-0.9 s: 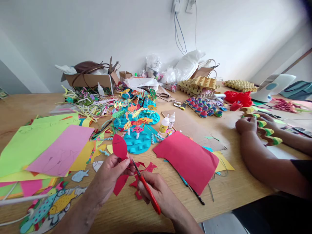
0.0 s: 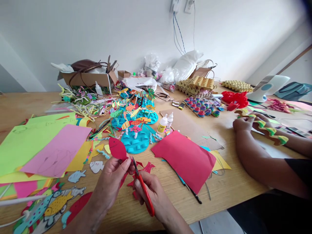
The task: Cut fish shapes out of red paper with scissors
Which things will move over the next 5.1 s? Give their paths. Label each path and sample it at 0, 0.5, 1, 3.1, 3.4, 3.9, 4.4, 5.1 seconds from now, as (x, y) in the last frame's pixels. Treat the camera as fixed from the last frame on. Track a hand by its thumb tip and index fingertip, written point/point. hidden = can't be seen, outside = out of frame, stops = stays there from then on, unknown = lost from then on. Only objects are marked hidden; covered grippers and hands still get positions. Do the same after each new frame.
red-handled scissors: (142, 183) (142, 183) (148, 181) (154, 171) (153, 172) (153, 174) (152, 174) (150, 157)
red paper fish cutout: (117, 150) (119, 150) (122, 151) hidden (85, 205) hidden hidden hidden
small red paper piece: (123, 180) (123, 180) (123, 180) (123, 180) (123, 180) (123, 180) (119, 181) (126, 163)
right hand: (134, 178)/(138, 191) (135, 178)/(141, 191) (140, 178)/(142, 186) (148, 171)/(149, 174) (147, 171)/(149, 173) (147, 171)/(148, 174) (146, 172)/(148, 176) (138, 162)/(143, 161)

